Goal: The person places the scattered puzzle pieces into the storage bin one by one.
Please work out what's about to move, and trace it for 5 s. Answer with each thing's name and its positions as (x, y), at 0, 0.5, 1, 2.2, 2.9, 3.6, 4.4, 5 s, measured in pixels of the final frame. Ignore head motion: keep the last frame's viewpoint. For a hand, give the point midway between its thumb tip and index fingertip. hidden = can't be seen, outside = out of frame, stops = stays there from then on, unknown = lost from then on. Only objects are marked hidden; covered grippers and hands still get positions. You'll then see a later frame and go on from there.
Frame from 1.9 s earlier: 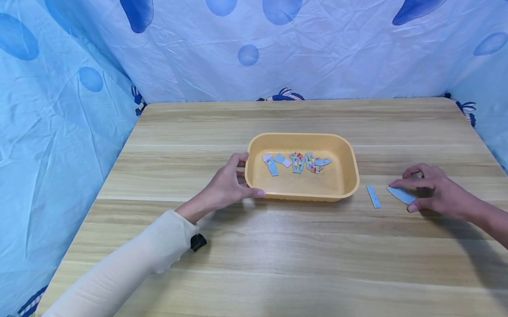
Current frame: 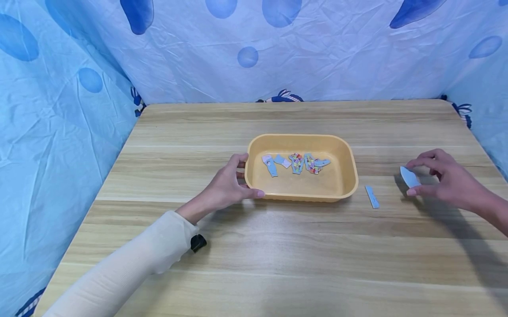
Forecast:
pointed light blue puzzle piece: (410, 178) (406, 172) (397, 164) (349, 147) (313, 158) (287, 167) (266, 180) (266, 186)
right hand: (406, 181) (402, 174) (392, 166) (343, 150) (307, 161) (280, 171) (260, 180) (268, 175)

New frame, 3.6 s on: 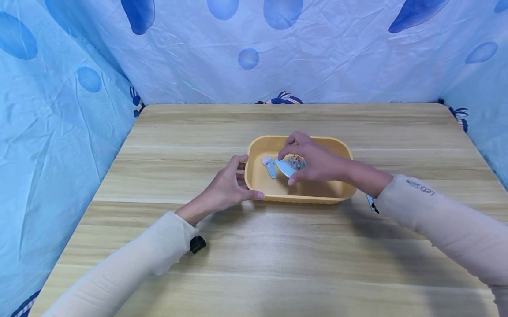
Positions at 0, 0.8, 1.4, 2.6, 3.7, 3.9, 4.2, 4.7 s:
pointed light blue puzzle piece: (287, 169) (266, 182) (266, 188) stops
right hand: (280, 173) (260, 181) (268, 176) (293, 166) (331, 151) (338, 151) (352, 151) (371, 163)

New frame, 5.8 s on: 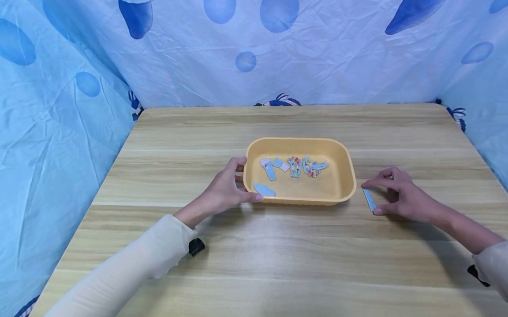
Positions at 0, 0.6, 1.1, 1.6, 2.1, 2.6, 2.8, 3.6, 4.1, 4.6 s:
narrow light blue puzzle strip: (370, 200) (370, 199) (373, 205) (372, 204) (374, 201) (376, 193) (377, 186) (369, 161) (352, 158) hidden
right hand: (365, 200) (367, 201) (369, 208) (369, 206) (370, 204) (373, 195) (375, 186) (367, 162) (348, 157) unknown

